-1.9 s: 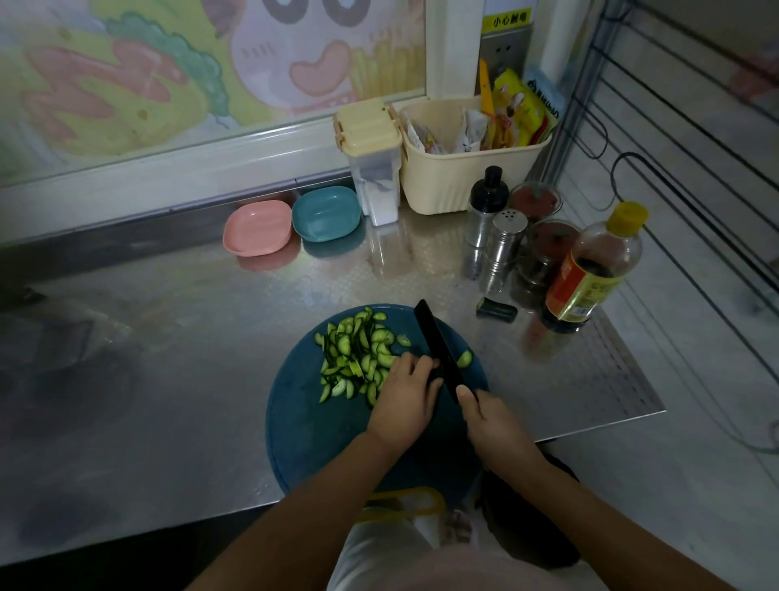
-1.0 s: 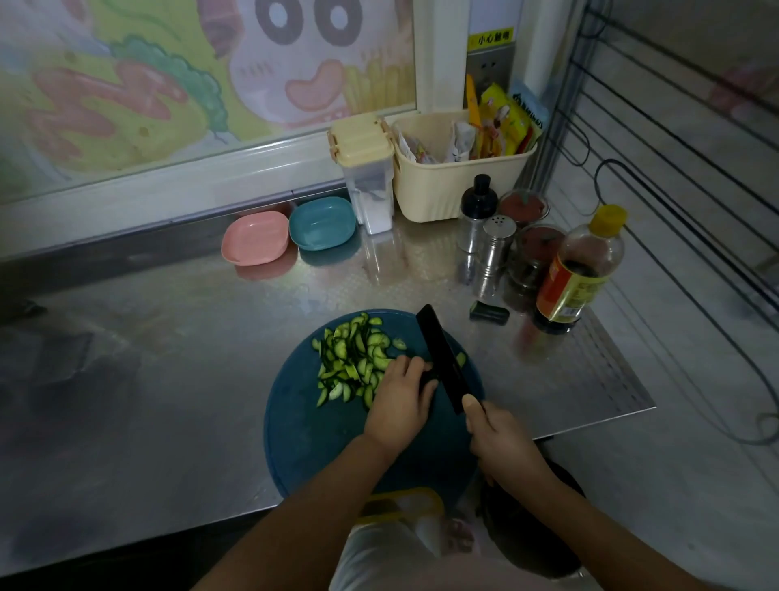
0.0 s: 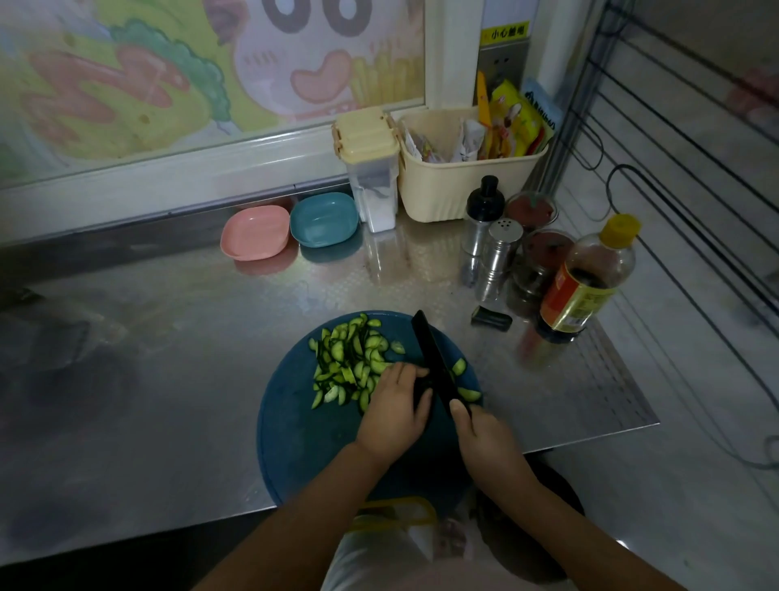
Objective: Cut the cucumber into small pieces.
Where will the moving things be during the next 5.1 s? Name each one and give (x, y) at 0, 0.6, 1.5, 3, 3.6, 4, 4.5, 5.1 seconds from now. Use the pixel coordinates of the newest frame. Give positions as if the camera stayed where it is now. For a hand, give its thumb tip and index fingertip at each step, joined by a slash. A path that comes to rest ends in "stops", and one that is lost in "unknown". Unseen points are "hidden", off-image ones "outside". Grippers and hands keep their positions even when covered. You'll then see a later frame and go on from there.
black kitchen knife: (441, 372) (445, 376) (438, 374) (437, 383) (441, 383) (437, 388) (435, 379) (438, 385)
left hand: (428, 386)/(423, 376) (426, 388)/(421, 380) (424, 394)/(424, 375) (425, 395)/(424, 380) (419, 394)/(418, 384) stops
right hand: (454, 398)/(453, 425) (458, 407)/(464, 441) (452, 401)/(455, 435) (447, 419)/(457, 451) (451, 415)/(457, 452) (451, 421)/(458, 457) (445, 408)/(451, 444) (448, 418)/(455, 458)

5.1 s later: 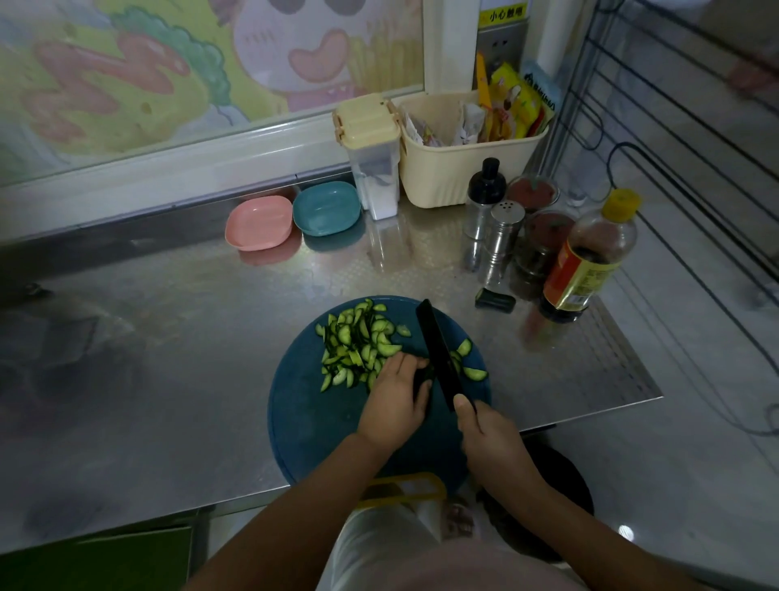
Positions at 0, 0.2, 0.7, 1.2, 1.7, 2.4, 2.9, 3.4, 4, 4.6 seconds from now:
long dark green cucumber piece: (420, 380) (420, 381) (420, 381) (427, 386) (428, 384) (423, 389) (424, 388) (423, 388) (420, 388) (416, 398)
left hand: (424, 379)/(423, 367) (424, 380)/(423, 370) (424, 381)/(425, 364) (427, 389)/(434, 364) (430, 386)/(434, 367) (431, 387)/(433, 366) (431, 387)/(433, 369) (430, 386)/(433, 370) (432, 387)/(427, 376) (418, 398)/(429, 368)
right hand: (455, 395)/(463, 433) (454, 397)/(460, 435) (445, 388)/(451, 422) (454, 392)/(458, 427) (459, 394)/(464, 430) (455, 391)/(460, 425) (461, 397)/(462, 433) (449, 396)/(455, 430) (452, 403)/(456, 436) (447, 395)/(449, 425)

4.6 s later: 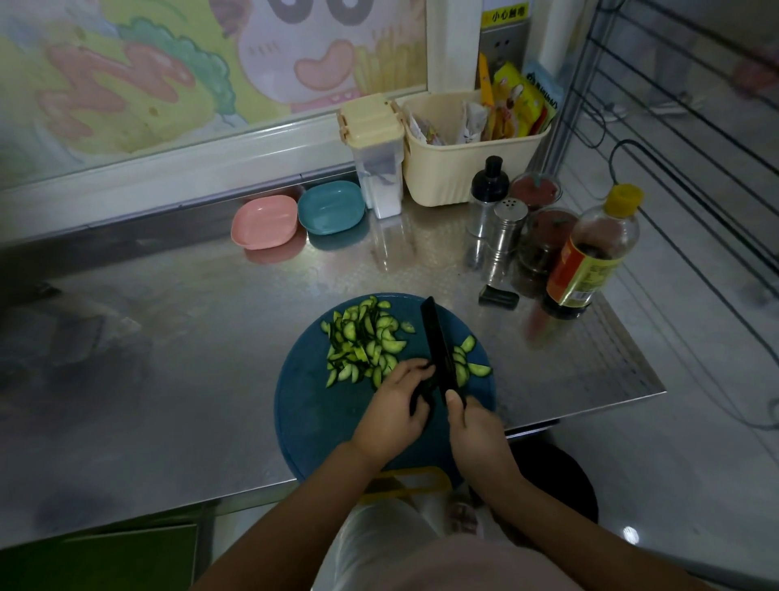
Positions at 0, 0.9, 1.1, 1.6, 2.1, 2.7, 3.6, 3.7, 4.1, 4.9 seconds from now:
left hand: (422, 392)/(432, 363) (421, 395)/(432, 364) (421, 394)/(432, 364) (421, 394)/(430, 368) (423, 394)/(431, 368) (420, 394)/(428, 368) (420, 394)/(425, 373) (421, 395)/(426, 373) (422, 393)/(428, 373) (421, 394)/(422, 378)
right hand: (450, 389)/(452, 418) (454, 396)/(458, 430) (448, 396)/(452, 422) (454, 395)/(457, 428) (452, 400)/(455, 434) (447, 402)/(451, 436) (447, 404)/(447, 438) (449, 405)/(449, 438) (443, 397)/(443, 428) (448, 403)/(447, 437)

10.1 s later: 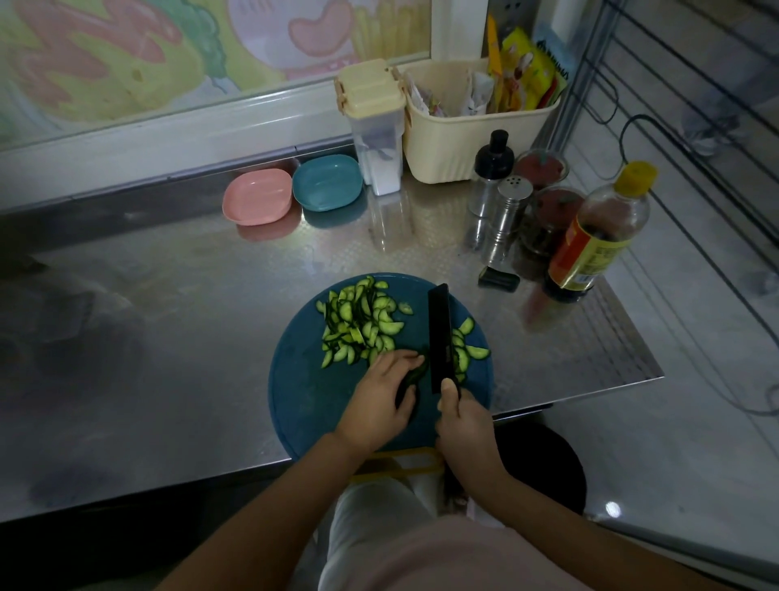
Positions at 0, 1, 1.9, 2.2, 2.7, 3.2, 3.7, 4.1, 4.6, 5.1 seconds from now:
black kitchen knife: (442, 347) (438, 350) (442, 349) (438, 354) (433, 353) (440, 350) (435, 359) (436, 358) (432, 361) (431, 363)
left hand: (414, 381)/(421, 358) (414, 380)/(420, 358) (415, 383)/(422, 362) (415, 384)/(420, 364) (413, 385)/(421, 362) (408, 377)/(416, 366) (410, 379)/(417, 368) (409, 378)/(415, 370) stops
right hand: (443, 380)/(435, 410) (443, 384)/(439, 417) (444, 381)/(434, 411) (442, 389)/(434, 421) (436, 386)/(427, 411) (443, 385)/(436, 417) (438, 393)/(431, 425) (440, 391)/(427, 419) (435, 394)/(424, 427) (429, 398)/(419, 425)

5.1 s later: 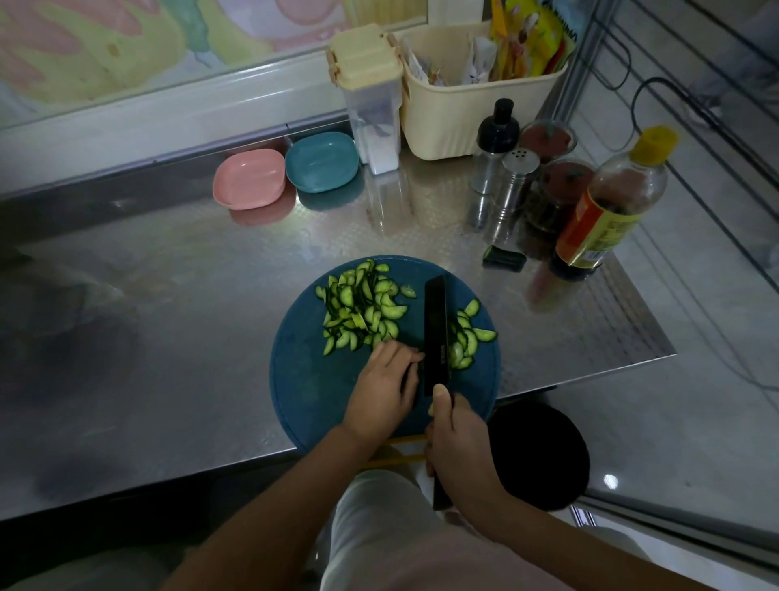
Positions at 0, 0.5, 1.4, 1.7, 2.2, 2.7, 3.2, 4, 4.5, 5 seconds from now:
black kitchen knife: (437, 349) (432, 345) (431, 325) (427, 316) (446, 318) (472, 311) (471, 289) (512, 252) (518, 252) (517, 268)
long dark green cucumber piece: (408, 372) (408, 373) (386, 395) stops
small bunch of cucumber slices: (465, 336) (465, 336) (465, 336) (465, 336) (465, 336) (465, 336) (465, 336) (450, 323) (452, 328) (416, 319)
left hand: (412, 361)/(417, 358) (414, 360)/(419, 357) (427, 365)/(429, 284) (433, 365)/(423, 283) (390, 334)/(363, 278) (399, 336)/(410, 285) (370, 328)/(349, 298) (451, 329)/(450, 315) (466, 334)/(457, 321) (448, 380)/(450, 330)
right hand: (437, 384)/(426, 412) (438, 377)/(427, 399) (425, 330)/(439, 301) (419, 331)/(431, 298) (459, 337)/(471, 314) (483, 324)/(490, 309) (509, 314)/(528, 311) (532, 279)/(559, 306) (539, 281)/(559, 308) (538, 294)/(561, 324)

